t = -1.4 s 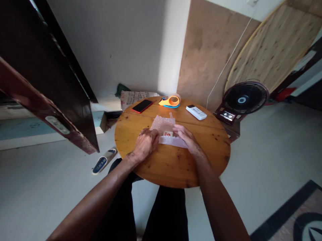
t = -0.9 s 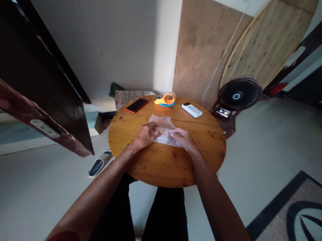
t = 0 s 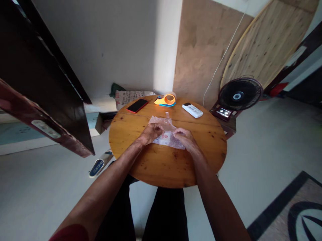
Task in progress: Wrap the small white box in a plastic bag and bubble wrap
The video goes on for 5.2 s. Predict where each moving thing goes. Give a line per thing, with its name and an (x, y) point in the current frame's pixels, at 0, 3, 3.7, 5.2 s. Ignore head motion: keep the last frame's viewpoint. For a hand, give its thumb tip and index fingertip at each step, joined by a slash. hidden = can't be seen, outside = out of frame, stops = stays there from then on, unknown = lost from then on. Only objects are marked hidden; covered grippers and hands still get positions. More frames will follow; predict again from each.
translucent bubble wrap sheet: (166, 133) (164, 131) (167, 131) (172, 133)
right hand: (174, 135)/(173, 135) (167, 137)/(166, 136) (167, 138)/(165, 135) (177, 138)/(177, 133)

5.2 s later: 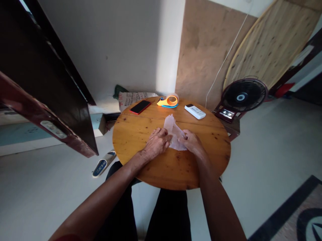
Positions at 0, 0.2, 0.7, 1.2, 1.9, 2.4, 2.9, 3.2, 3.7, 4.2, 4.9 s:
left hand: (168, 141)/(172, 138) (168, 142)/(172, 139) (168, 142)/(172, 139) (169, 141)/(174, 137) (167, 141)/(171, 130) (171, 136)/(166, 138) (170, 138)/(169, 130) (170, 139)/(172, 129) (171, 139)/(173, 130) (170, 138)/(171, 126) (170, 138)/(172, 133)
right hand: (179, 139)/(179, 134) (180, 137)/(178, 133) (177, 134)/(178, 128) (175, 133)/(177, 127) (171, 141)/(171, 127) (171, 142)/(170, 127) (181, 130)/(180, 128) (172, 125)/(174, 125) (176, 119)/(177, 123) (173, 126)/(172, 125) (174, 125)/(174, 126)

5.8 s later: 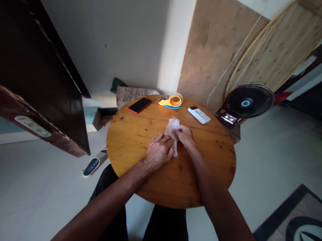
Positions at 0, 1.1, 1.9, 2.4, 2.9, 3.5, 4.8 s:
translucent bubble wrap sheet: (173, 135) (173, 133) (172, 135) (171, 141) (171, 144) (169, 146) (168, 149)
left hand: (173, 146)/(175, 143) (172, 145)/(175, 140) (171, 144)/(164, 139) (171, 143)/(166, 131) (170, 144)/(169, 136) (167, 143)/(170, 137) (160, 150)/(170, 144)
right hand: (174, 130)/(175, 132) (173, 128)/(172, 125) (172, 130)/(170, 127) (173, 139)/(173, 139) (172, 146)/(168, 141) (173, 146)/(168, 143) (172, 158)/(167, 148)

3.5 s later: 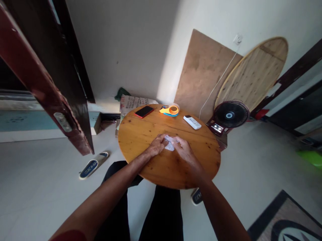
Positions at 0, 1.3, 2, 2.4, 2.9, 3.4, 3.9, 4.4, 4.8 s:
left hand: (168, 141)/(170, 137) (162, 146)/(170, 141) (164, 147)/(172, 142) (164, 149)/(170, 141) (165, 147)/(169, 143) (169, 142)/(169, 145) (169, 143)/(171, 141) (168, 147)/(170, 141) (170, 147)/(171, 142)
right hand: (173, 142)/(169, 140) (172, 152)/(168, 143) (173, 146)/(168, 144) (173, 147)/(168, 143) (172, 146)/(169, 144) (173, 141)/(169, 140) (170, 148)/(169, 141) stops

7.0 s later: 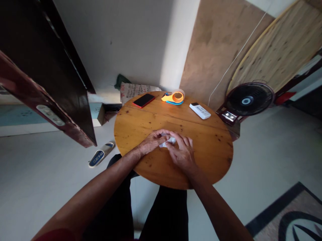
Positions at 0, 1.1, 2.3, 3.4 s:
left hand: (171, 137)/(172, 135) (171, 140)/(169, 128) (167, 136)/(167, 126) (168, 140)/(170, 134)
right hand: (170, 148)/(164, 144) (173, 143)/(176, 131) (173, 141)/(170, 135) (182, 133)/(181, 131)

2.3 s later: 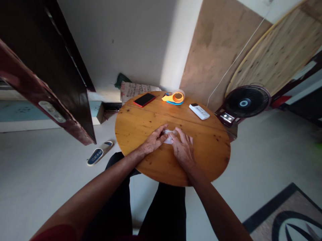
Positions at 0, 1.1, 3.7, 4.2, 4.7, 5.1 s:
left hand: (168, 134)/(168, 125) (168, 139)/(170, 133) unknown
right hand: (173, 140)/(170, 134) (181, 132)/(180, 130) (172, 141)/(168, 135) stops

